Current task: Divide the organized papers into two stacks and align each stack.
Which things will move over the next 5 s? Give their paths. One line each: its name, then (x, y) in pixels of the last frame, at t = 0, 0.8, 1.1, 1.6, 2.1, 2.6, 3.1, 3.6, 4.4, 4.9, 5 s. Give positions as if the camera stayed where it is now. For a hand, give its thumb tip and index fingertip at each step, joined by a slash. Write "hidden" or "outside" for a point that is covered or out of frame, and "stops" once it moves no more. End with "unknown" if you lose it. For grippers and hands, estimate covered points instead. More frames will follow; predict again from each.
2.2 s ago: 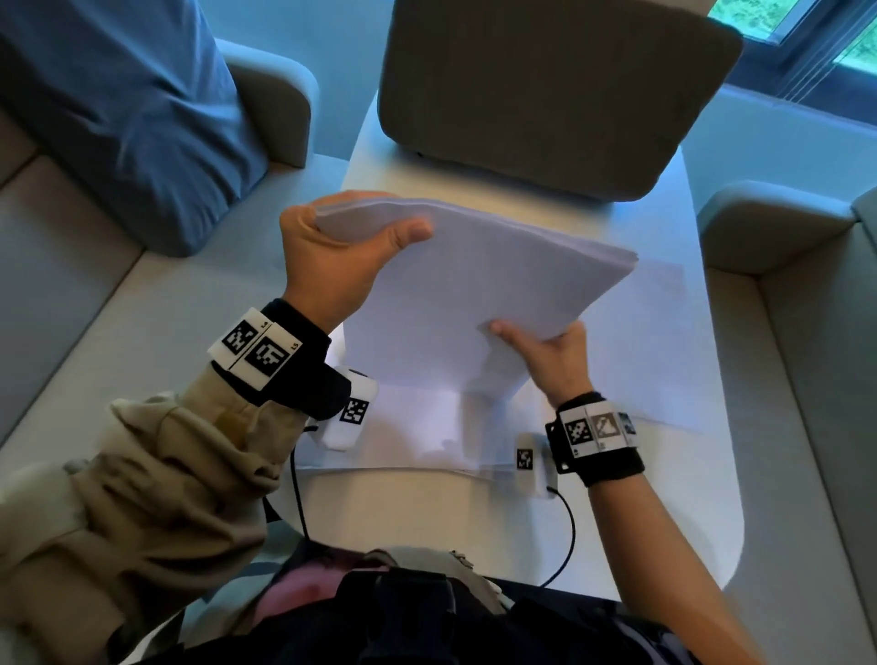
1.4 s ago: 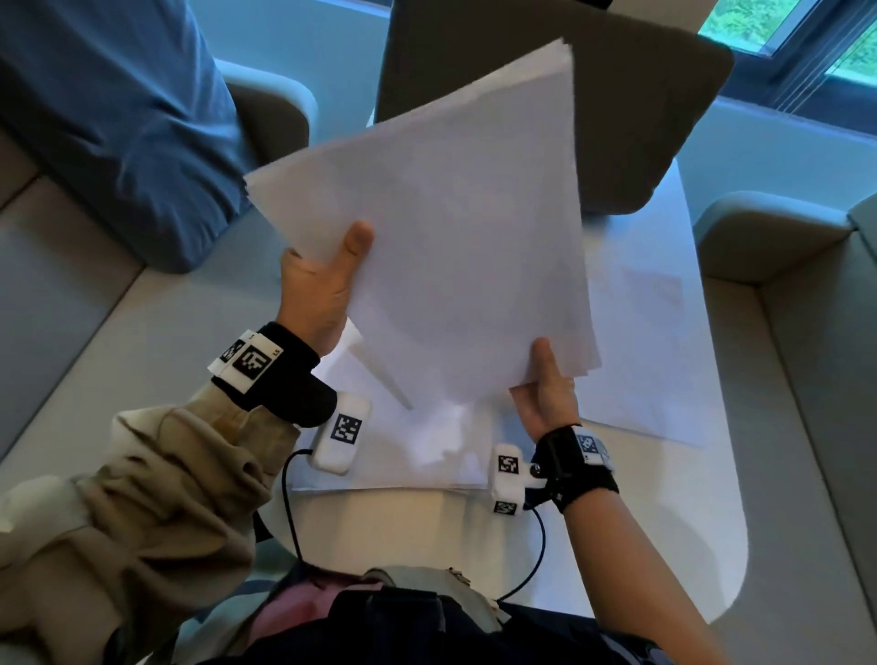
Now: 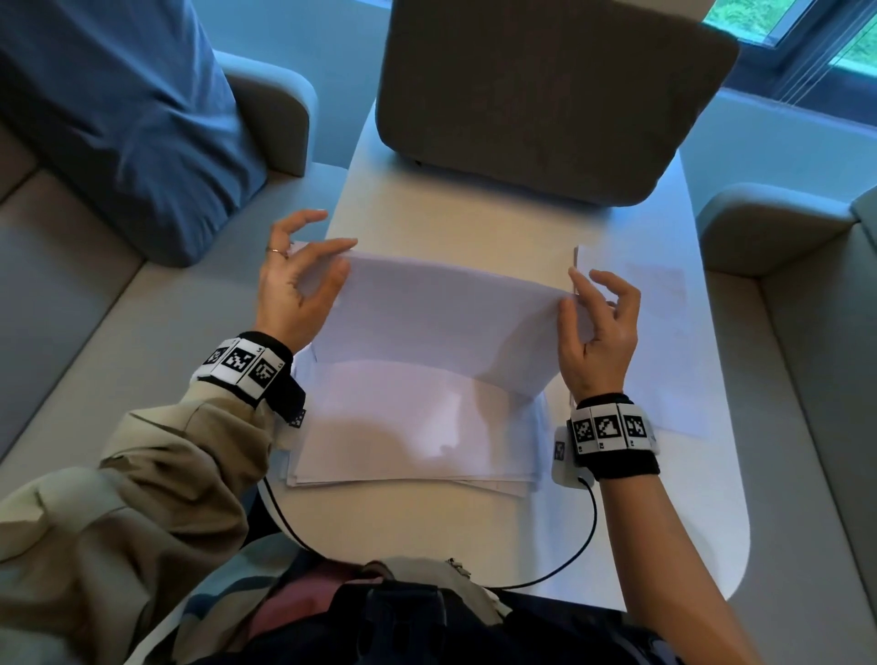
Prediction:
sheaf of white paper: (445, 315) (449, 320) (433, 332) (444, 276) (478, 251) (470, 281) (483, 255) (609, 306) (648, 331) stops
left hand: (341, 257)/(347, 242) (373, 301)/(342, 291) (385, 310)/(380, 305) (367, 297)/(333, 294) (431, 265)/(398, 231) (428, 269)/(406, 251) (435, 274)/(423, 282) (549, 338)/(529, 331) (597, 366)/(584, 368) (591, 373)/(582, 358) (593, 373)/(585, 356)
right hand: (571, 299)/(574, 275) (544, 315)/(563, 306) (472, 329)/(512, 247) (521, 281)/(543, 308) (533, 266)/(550, 262) (517, 277)/(538, 270) (508, 341)/(506, 354) (668, 357)/(666, 376) (695, 370)/(691, 385) (702, 378)/(699, 382) (705, 374)/(701, 377)

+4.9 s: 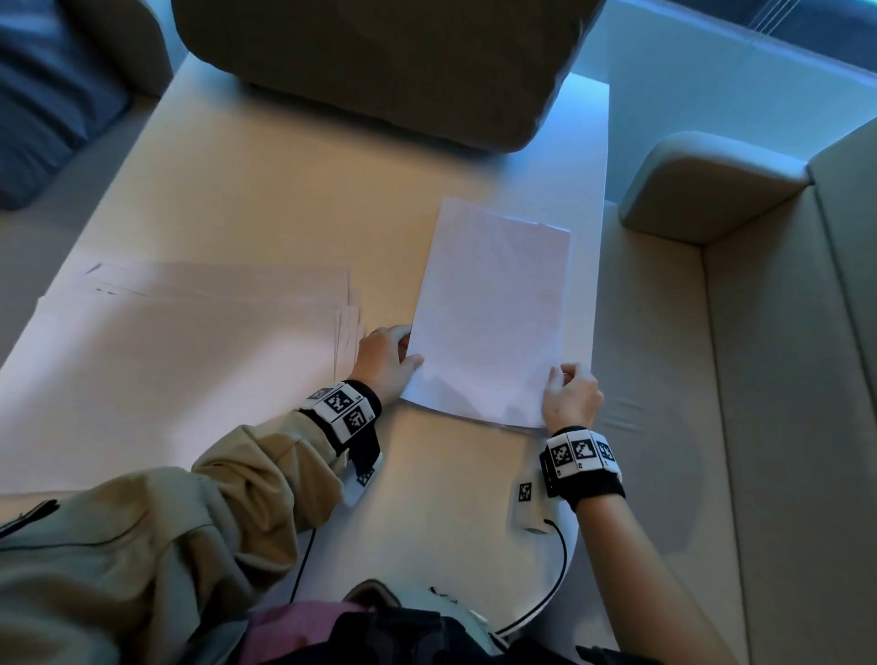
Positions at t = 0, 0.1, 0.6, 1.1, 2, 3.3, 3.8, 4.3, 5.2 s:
sheaf of white paper: (491, 313) (490, 313) (492, 315) (488, 318) (491, 318) (486, 331) (456, 334) stops
sheaf of white paper: (178, 363) (178, 363) (178, 363) (178, 363) (178, 363) (178, 363) (178, 363) (178, 363) (200, 377)
left hand: (422, 359)/(420, 339) (424, 358)/(423, 337) (416, 357)/(411, 327) (414, 331)/(402, 304) (412, 350)/(400, 344) (407, 380)/(398, 362) (290, 376)/(302, 362) (252, 392)/(268, 376) (124, 374)/(63, 317)
right hand: (560, 367)/(561, 371) (562, 363)/(563, 366) (558, 374)/(559, 381) (563, 361)/(560, 363) (546, 383)/(557, 385) (554, 409)/(552, 416) (421, 408)/(417, 394) (301, 404)/(322, 409) (309, 411)/(320, 398)

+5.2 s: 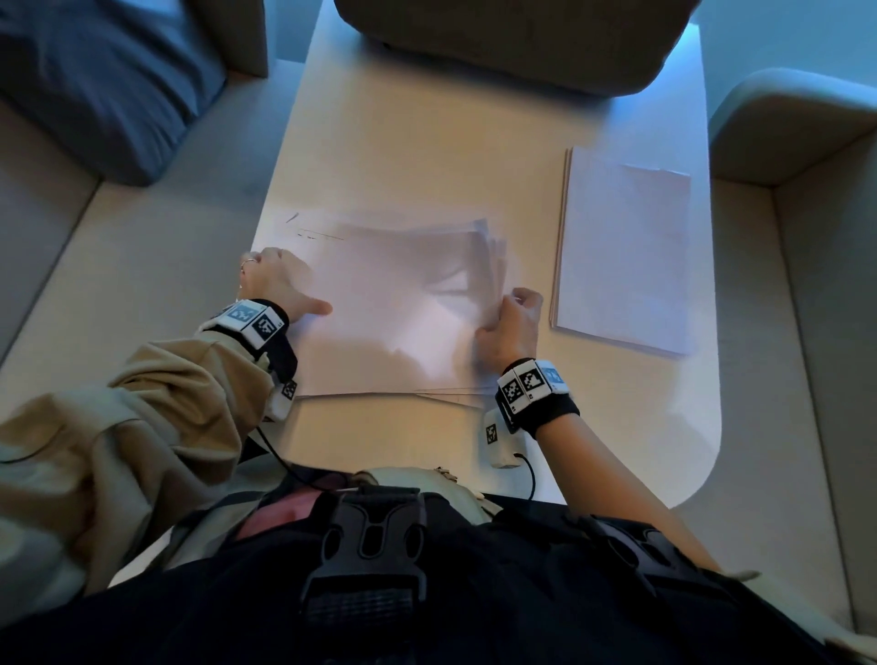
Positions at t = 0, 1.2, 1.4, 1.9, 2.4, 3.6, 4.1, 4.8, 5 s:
sheaf of white paper: (388, 308) (384, 295) (385, 291) (411, 219) (414, 220) (426, 109) (402, 150) (391, 184) (384, 130)
left hand: (333, 305)/(275, 261) (320, 301)/(281, 286) (321, 296)/(272, 265) (319, 229)/(286, 193) (310, 200)/(271, 170) (321, 96)/(286, 38) (352, 70)/outside (377, 102)/(328, 54) (339, 8)/outside
right hand: (489, 331)/(493, 321) (462, 295)/(527, 253) (467, 299)/(476, 276) (521, 271)/(527, 254) (530, 227)/(560, 199) (509, 145)/(522, 134) (490, 78)/(588, 25) (534, 42)/(590, 39) (486, 20)/(544, 8)

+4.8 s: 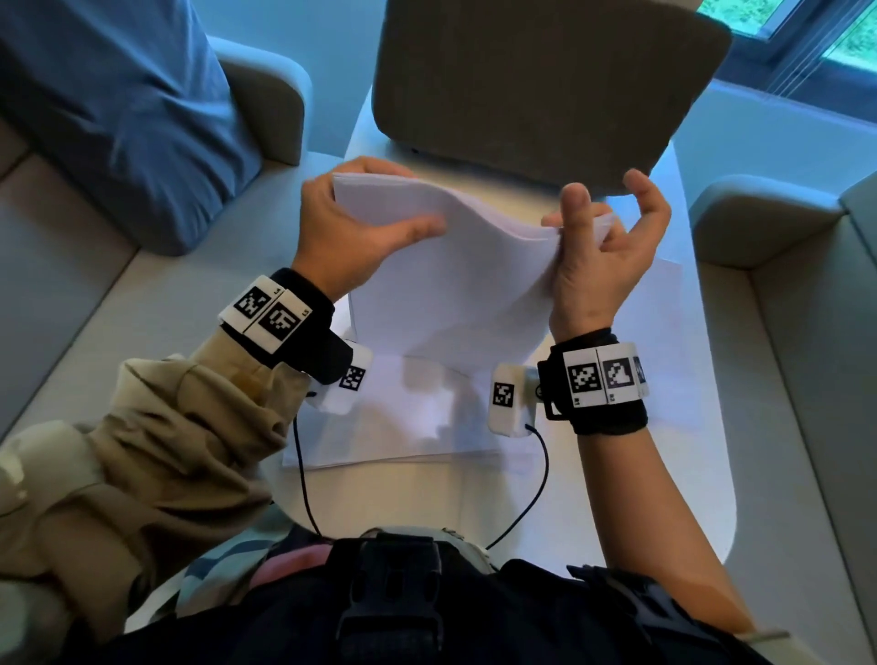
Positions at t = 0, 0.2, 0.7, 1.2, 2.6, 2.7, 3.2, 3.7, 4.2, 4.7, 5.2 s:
sheaf of white paper: (452, 281) (455, 243) (441, 297) (448, 258) (464, 242) (473, 256) (447, 300) (441, 300) (445, 304) (444, 307) (434, 278)
left hand: (445, 219)/(408, 184) (428, 157)/(383, 140) (422, 236)/(392, 211) (426, 175)/(392, 155) (344, 279)/(333, 254) (347, 302)/(342, 273) (347, 262)/(327, 195) (345, 250)/(357, 222) (368, 263)/(353, 228) (390, 253)/(381, 244) (399, 202)/(387, 185)
right hand: (573, 183)/(614, 180) (544, 172)/(585, 164) (497, 248)/(520, 235) (525, 206)/(544, 205) (565, 302)/(572, 294) (575, 304)/(582, 292) (542, 300)/(575, 273) (575, 287)/(576, 273) (565, 281)/(571, 276) (535, 294)/(552, 269) (562, 297)/(549, 293)

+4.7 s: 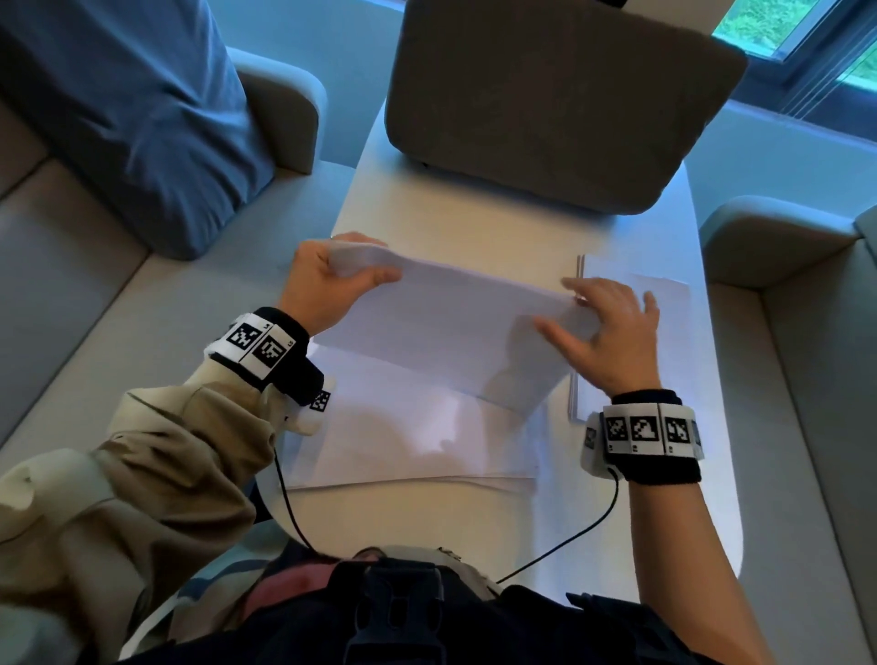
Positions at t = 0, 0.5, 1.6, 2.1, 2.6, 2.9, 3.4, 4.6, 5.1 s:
sheaf of white paper: (449, 326) (439, 297) (675, 344) (651, 347) stops
sheaf of white paper: (411, 418) (411, 418) (411, 418) (411, 418) (411, 418) (411, 418) (411, 418) (419, 388) (448, 321)
left hand: (397, 271)/(388, 262) (408, 222)/(396, 206) (620, 383)/(609, 369) (600, 386)/(591, 370) (581, 373)/(582, 376) (589, 385)/(576, 364) (586, 387)/(569, 360) (346, 373)/(275, 339) (360, 325)/(333, 294)
right hand: (541, 316)/(559, 290) (569, 320)/(556, 315) (751, 385)/(730, 391) (714, 387)/(698, 394) (718, 396)/(716, 391) (698, 393)/(708, 388) (691, 400)/(709, 386) (497, 400)/(508, 386) (539, 368)/(547, 352)

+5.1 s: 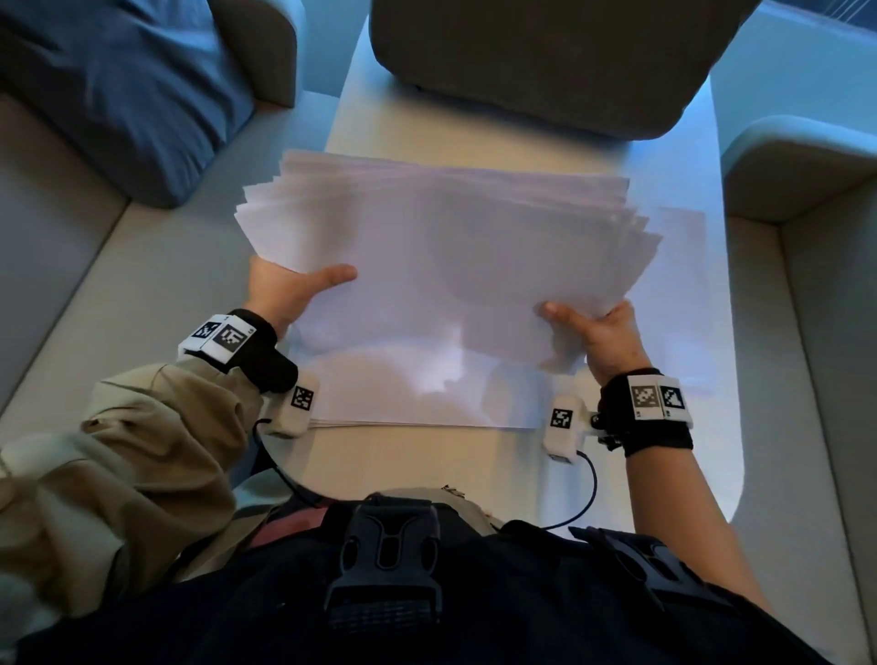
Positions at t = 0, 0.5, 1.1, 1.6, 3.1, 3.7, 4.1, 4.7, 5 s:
sheaf of white paper: (445, 261) (440, 293) (437, 265) (468, 246) (511, 65) (482, 94) (485, 53) (485, 126) (478, 119)
left hand: (352, 269)/(320, 234) (364, 270)/(336, 246) (430, 232)/(402, 226) (429, 226)/(397, 170) (488, 48)/(446, 13) (451, 50)/(416, 21) (431, 6)/outside (380, 147)/(369, 125) (383, 107)/(342, 44)
right hand: (544, 309)/(552, 292) (539, 292)/(559, 273) (487, 244)/(482, 246) (527, 240)/(552, 222) (562, 72)/(591, 69) (526, 77)/(566, 59) (509, 172)/(522, 182) (577, 145)/(587, 143) (567, 135)/(588, 122)

